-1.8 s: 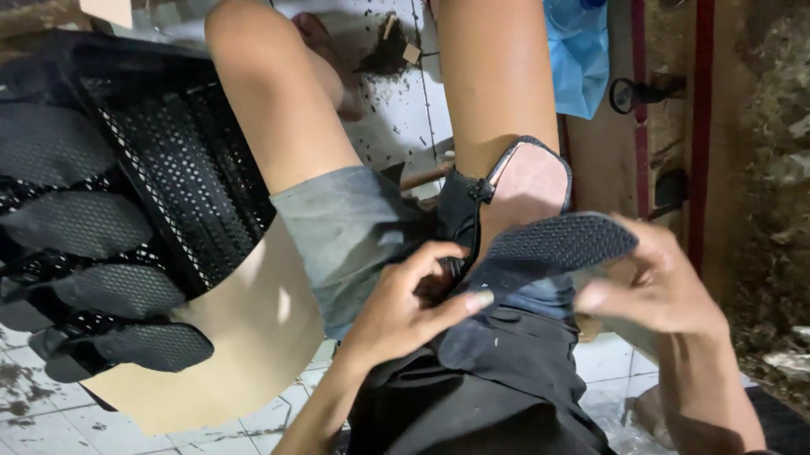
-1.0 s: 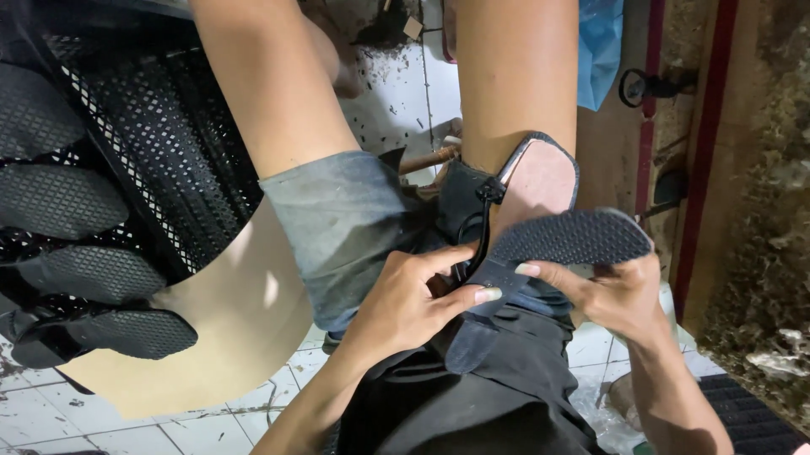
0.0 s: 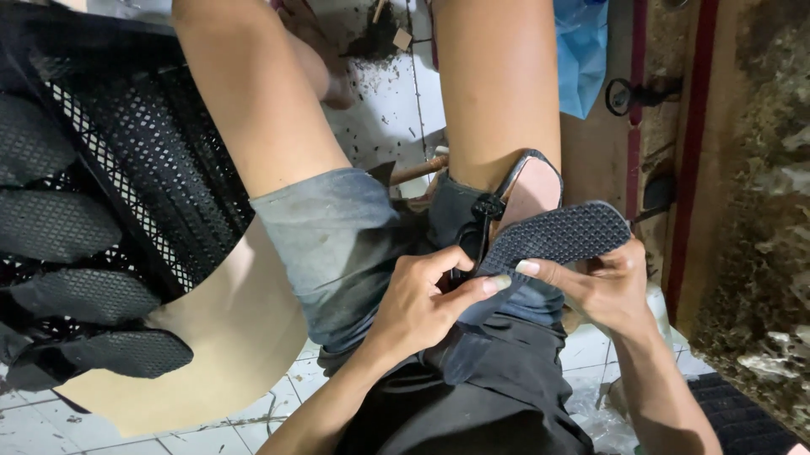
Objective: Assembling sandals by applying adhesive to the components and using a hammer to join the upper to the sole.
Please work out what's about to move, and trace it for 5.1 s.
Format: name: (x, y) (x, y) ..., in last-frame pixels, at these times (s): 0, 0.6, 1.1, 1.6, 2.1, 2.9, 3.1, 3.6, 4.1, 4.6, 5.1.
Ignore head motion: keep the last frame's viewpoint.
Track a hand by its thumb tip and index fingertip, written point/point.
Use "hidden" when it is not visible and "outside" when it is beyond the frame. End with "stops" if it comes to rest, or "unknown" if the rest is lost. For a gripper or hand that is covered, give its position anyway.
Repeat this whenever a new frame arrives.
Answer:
black strappy block-heel sandal: (509, 259) (514, 256) (514, 266) (460, 319) (441, 337) (434, 338) (435, 338) (440, 329) (421, 324) (413, 306) (401, 278)
left hand: (495, 285)/(474, 275) (509, 276)/(481, 254) (511, 290)/(481, 277) (433, 308)/(426, 286) (392, 325)/(391, 305) (403, 319)/(391, 306) (400, 312)/(385, 309) (354, 303)/(405, 282) (394, 302)/(379, 305) (362, 318)/(352, 325) (346, 296)/(335, 275)
right hand: (511, 259)/(535, 258) (534, 241)/(549, 227) (561, 254)/(571, 240) (495, 306)/(521, 273) (479, 320)/(506, 292) (467, 310)/(494, 286) (463, 311)/(490, 285) (490, 258)/(480, 245) (454, 268)/(452, 247) (432, 332)/(454, 281) (435, 344)/(456, 242)

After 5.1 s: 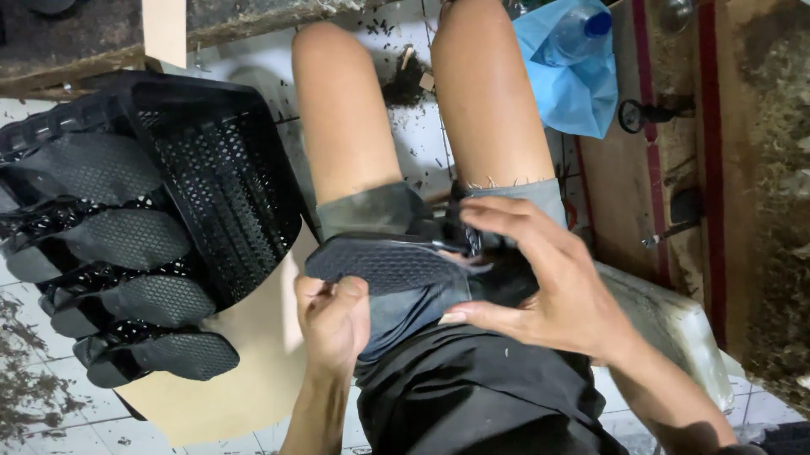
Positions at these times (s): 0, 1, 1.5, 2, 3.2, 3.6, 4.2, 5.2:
black strappy block-heel sandal: (418, 262) (442, 222) (444, 215) (466, 214) (438, 229) (472, 225) (486, 224) (543, 141)
left hand: (371, 285)/(363, 265) (448, 246)/(428, 231) (439, 233)/(429, 229) (460, 227)/(461, 209) (431, 249)/(420, 241) (482, 245)/(466, 213) (489, 237)/(486, 209) (520, 309)/(453, 248)
right hand: (447, 314)/(461, 221) (461, 232)/(464, 233) (457, 218)/(466, 224) (478, 220)/(479, 228) (461, 239)/(462, 220) (503, 272)/(515, 217) (524, 266)/(541, 210) (578, 267)/(565, 207)

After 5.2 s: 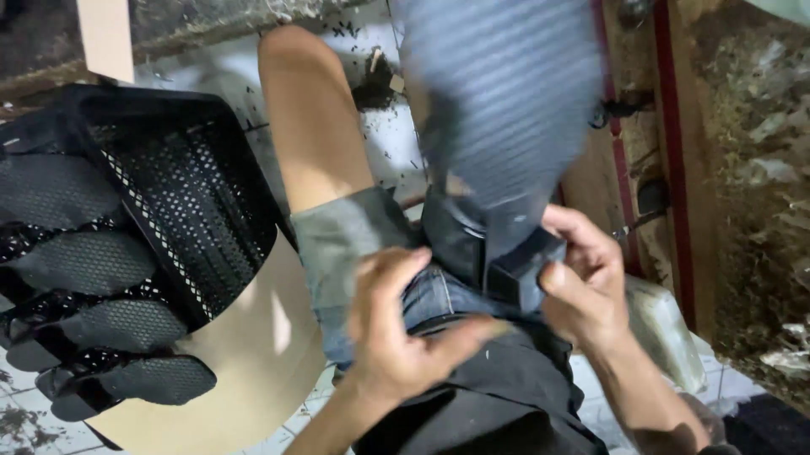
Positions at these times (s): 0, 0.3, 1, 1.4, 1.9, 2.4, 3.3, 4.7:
black strappy block-heel sandal: (504, 145) (576, 180) (559, 162) (508, 168) (466, 208) (440, 253) (457, 264) (444, 297)
left hand: (487, 318)/(416, 260) (525, 339)/(442, 271) (505, 319)/(459, 257) (481, 294)/(457, 275) (450, 275)/(413, 256) (440, 288)/(443, 278) (446, 278)/(441, 273) (414, 237)/(394, 268)
right hand: (542, 271)/(530, 210) (533, 316)/(508, 241) (497, 324)/(512, 269) (492, 332)/(505, 269) (490, 273)/(492, 282) (451, 294)/(474, 288) (469, 274)/(485, 228) (438, 215)/(449, 239)

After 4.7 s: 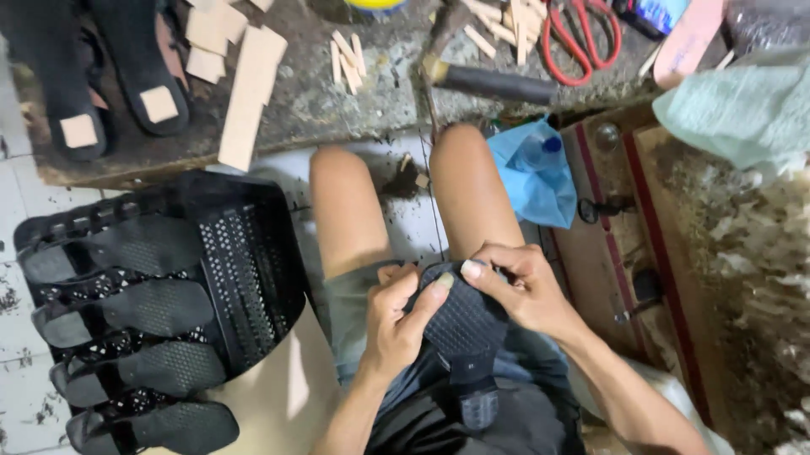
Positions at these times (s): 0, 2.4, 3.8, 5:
black strappy block-heel sandal: (466, 331) (375, 205) hidden (390, 277)
left hand: (445, 282)/(428, 308) (344, 195)/(340, 189) unknown

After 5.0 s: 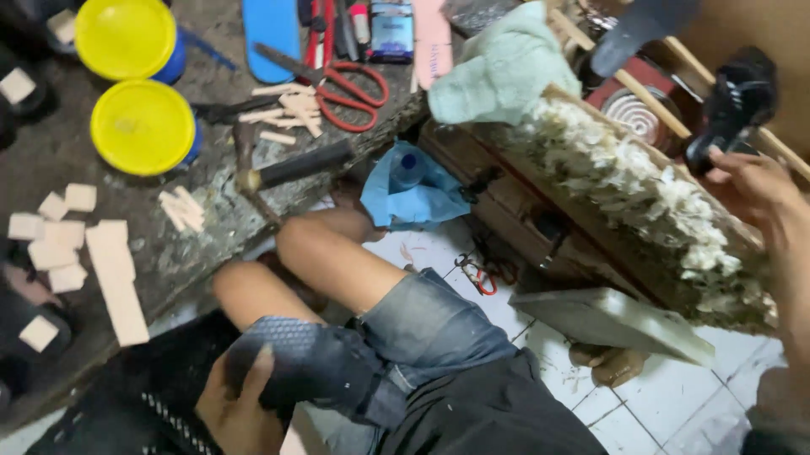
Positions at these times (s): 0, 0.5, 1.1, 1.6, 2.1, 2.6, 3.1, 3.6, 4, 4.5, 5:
black strappy block-heel sandal: (319, 369) (324, 403) (342, 378) (343, 368) (346, 366) (346, 364) (350, 355) (341, 376) (323, 417) outside outside
cobbler's hammer: (281, 172) (281, 172) (363, 235) (396, 302) (412, 314) (428, 319) (414, 303) (426, 331) (472, 381) (484, 406) (445, 406)
left hand: (267, 349)/(253, 344) (278, 402)/(302, 356) (332, 360)/(307, 314) (341, 355)/(327, 306) (349, 369)/(325, 309) (352, 375)/(325, 308) (360, 358)/(325, 302) (350, 377)/(331, 328) (341, 438)/(325, 382) outside/(365, 429) outside/(377, 445)
right hand: (713, 148)/(711, 147) (360, 233)/(350, 215) (318, 265)/(314, 245) (363, 341)/(355, 322) (379, 345)/(374, 324) (391, 347)/(386, 323) (381, 339)/(380, 323) (387, 354)/(380, 332) (438, 394)/(409, 386) (456, 438)/(415, 421) (409, 447)/(386, 422)

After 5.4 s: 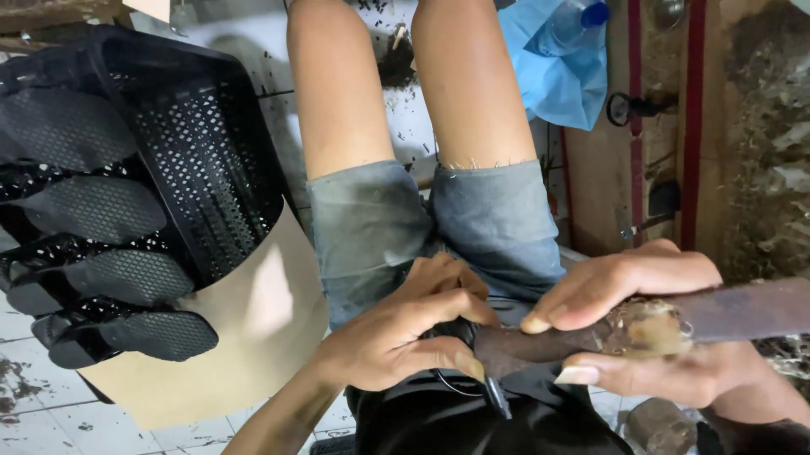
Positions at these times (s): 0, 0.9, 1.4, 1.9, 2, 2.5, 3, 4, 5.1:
black strappy block-heel sandal: (466, 348) (444, 205) (434, 220) (427, 218) (424, 214) (429, 226) (428, 223) (423, 220) (445, 212)
cobbler's hammer: (645, 329) (556, 327) (604, 352) (564, 266) (560, 258) (562, 250) (568, 271) (551, 217) (553, 216)
left hand: (482, 376)/(498, 336) (468, 289)/(430, 237) (478, 316)/(452, 247) (459, 303)/(448, 244) (461, 298)/(451, 257) (464, 296)/(449, 247) (459, 292)/(443, 242) (450, 277)/(443, 229) (459, 272)/(432, 171)
right hand: (590, 358)/(553, 311) (482, 304)/(521, 284) (533, 346)/(545, 327) (512, 284)/(511, 266) (508, 276)/(505, 257) (518, 281)/(514, 256) (516, 294)/(513, 264) (507, 249)/(497, 215) (506, 248)/(500, 230)

